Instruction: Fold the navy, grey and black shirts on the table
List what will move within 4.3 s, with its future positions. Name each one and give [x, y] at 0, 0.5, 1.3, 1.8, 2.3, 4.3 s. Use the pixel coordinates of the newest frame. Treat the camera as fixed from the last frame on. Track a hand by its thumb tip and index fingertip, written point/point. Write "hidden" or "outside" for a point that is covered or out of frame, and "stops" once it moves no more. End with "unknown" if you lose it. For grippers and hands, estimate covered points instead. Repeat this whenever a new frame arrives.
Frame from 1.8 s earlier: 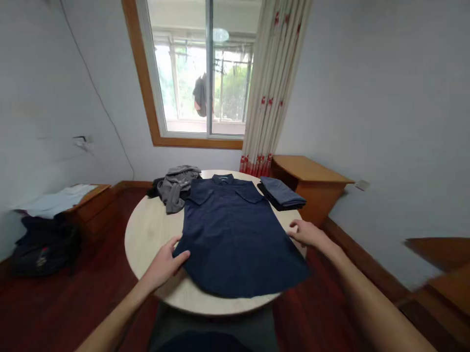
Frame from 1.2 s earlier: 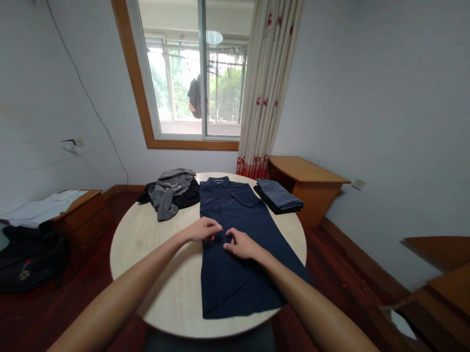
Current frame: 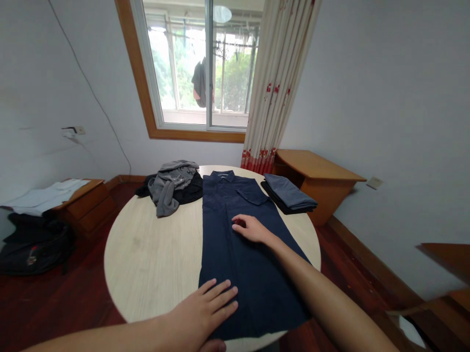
navy collared shirt: [240, 241] [235, 238] [230, 226] [230, 226] [230, 226] [226, 225]
left hand: outside/[242, 307] [194, 298]/[198, 306] [218, 186]/[214, 181] [214, 179]/[209, 175] [217, 260]/[223, 239] [242, 267]/[249, 261]
right hand: [233, 225]/[231, 221] [215, 226]/[219, 214] [212, 228]/[210, 215] [233, 215]/[231, 206] [264, 229]/[269, 215] [242, 180]/[245, 179]

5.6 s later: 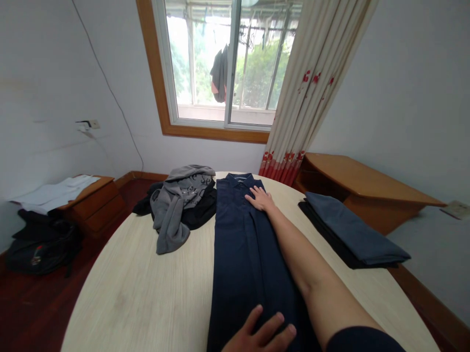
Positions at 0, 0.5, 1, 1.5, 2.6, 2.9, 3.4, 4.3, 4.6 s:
navy collared shirt: [245, 246] [245, 246] [245, 246] [245, 254] [246, 249] [254, 268] [260, 298] [267, 313] [267, 313]
left hand: outside outside [205, 306]/[227, 300] [214, 280]/[227, 276] [223, 265]/[214, 246] [228, 338]/[214, 310] outside/[219, 344] [240, 244]/[240, 232] [236, 247]/[232, 228]
right hand: [245, 195]/[249, 188] [259, 245]/[254, 224] outside [300, 285]/[281, 270] [291, 284]/[293, 269] [319, 340]/[324, 326] outside [262, 242]/[261, 226] [263, 247]/[266, 229]

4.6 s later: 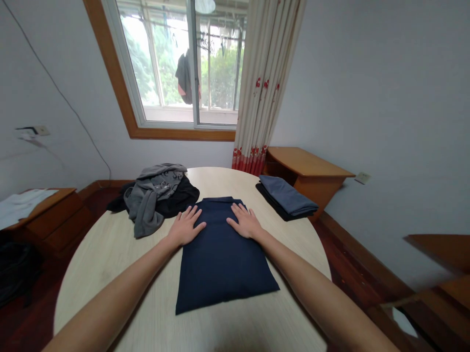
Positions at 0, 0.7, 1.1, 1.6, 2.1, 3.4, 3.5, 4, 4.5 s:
navy collared shirt: [222, 250] [222, 250] [222, 250] [222, 250] [222, 251] [216, 238] stops
left hand: [205, 223]/[202, 211] [198, 286]/[205, 256] [215, 218]/[214, 207] [187, 241]/[196, 230] [183, 278]/[199, 278] [195, 225]/[192, 214] [194, 217]/[191, 210] [181, 217]/[183, 215] [213, 236]/[210, 221]
right hand: [226, 218]/[229, 207] [242, 268]/[240, 244] [221, 216]/[222, 204] [250, 225]/[243, 214] [264, 265]/[255, 266] [234, 223]/[232, 217] [222, 223]/[220, 214] [227, 221]/[230, 211] [213, 227]/[215, 215]

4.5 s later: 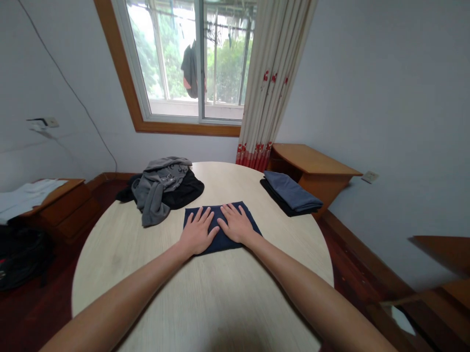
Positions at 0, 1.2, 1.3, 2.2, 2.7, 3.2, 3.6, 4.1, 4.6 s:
navy collared shirt: [219, 227] [229, 266] [231, 264] [289, 187] stops
grey printed T-shirt: [158, 185] [158, 185] [158, 185] [158, 185] [158, 185] [158, 178] [169, 191] [202, 211] [212, 200]
left hand: [217, 227]/[214, 213] [210, 221]/[202, 221] [213, 215]/[206, 209] [288, 205]/[278, 200] [176, 202]/[171, 189] [146, 200]/[154, 194] [196, 224]/[206, 226] [183, 205]/[184, 198] [170, 207]/[166, 197]
right hand: [218, 218]/[220, 207] [227, 233]/[222, 221] [235, 228]/[228, 219] [285, 178]/[291, 173] [232, 210]/[234, 207] [223, 219]/[225, 210] [228, 204]/[227, 196] [241, 202]/[240, 198] [238, 211]/[245, 194]

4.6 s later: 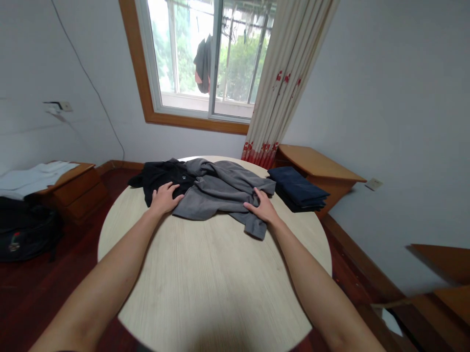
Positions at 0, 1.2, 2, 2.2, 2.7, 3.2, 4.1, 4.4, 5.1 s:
grey printed T-shirt: [222, 192] [223, 202] [219, 213] [220, 212] [216, 221] [218, 230] [211, 232] stops
left hand: [182, 194]/[178, 185] [187, 186]/[189, 189] [210, 205]/[206, 196] [210, 209]/[212, 206] [220, 203]/[214, 190] [207, 202]/[208, 192] [212, 212]/[212, 202] [204, 225]/[207, 216] [194, 206]/[193, 209]
right hand: [245, 203]/[253, 188] [264, 194]/[265, 190] [241, 197]/[239, 198] [237, 206]/[236, 197] [234, 217]/[223, 205] [248, 197]/[247, 194] [264, 192]/[264, 188] unknown

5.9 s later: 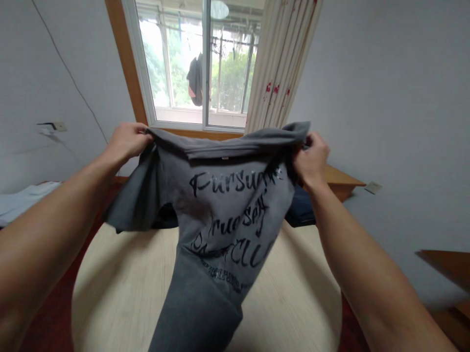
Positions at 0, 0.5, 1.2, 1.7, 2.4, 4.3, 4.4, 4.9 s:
grey printed T-shirt: [224, 230] [212, 224] [204, 221] [204, 221] [210, 249] [215, 229] [214, 229] [214, 233]
left hand: [151, 134]/[150, 139] [214, 242]/[212, 232] [161, 261]/[165, 249] [171, 282]/[177, 284] [83, 350]/[103, 351] [133, 162]/[128, 172] [138, 165]/[127, 167] [190, 179]/[188, 179]
right hand: [292, 139]/[294, 141] [250, 218]/[250, 221] [237, 239]/[236, 241] [233, 250]/[228, 239] [315, 298]/[294, 293] [282, 180]/[289, 176] [280, 178]/[288, 174] [273, 174]/[272, 175]

